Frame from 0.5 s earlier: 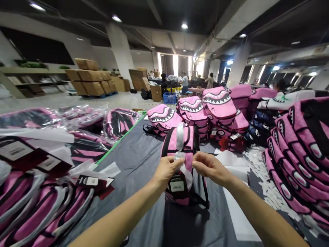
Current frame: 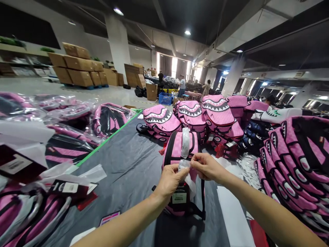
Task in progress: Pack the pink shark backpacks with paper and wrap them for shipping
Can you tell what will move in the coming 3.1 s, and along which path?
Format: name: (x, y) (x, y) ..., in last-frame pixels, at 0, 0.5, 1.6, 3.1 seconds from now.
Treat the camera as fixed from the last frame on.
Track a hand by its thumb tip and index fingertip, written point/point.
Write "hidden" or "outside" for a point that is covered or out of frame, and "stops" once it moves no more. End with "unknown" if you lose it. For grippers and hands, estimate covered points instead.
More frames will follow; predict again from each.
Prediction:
white paper handle wrap: (187, 174) (187, 177) (184, 183) (174, 177)
left hand: (193, 166)/(188, 175) (191, 162)/(188, 173) (185, 165)/(182, 173) (183, 167)/(177, 173)
right hand: (187, 162)/(193, 166) (188, 164)/(193, 168) (185, 171)/(192, 177) (176, 184)/(175, 186)

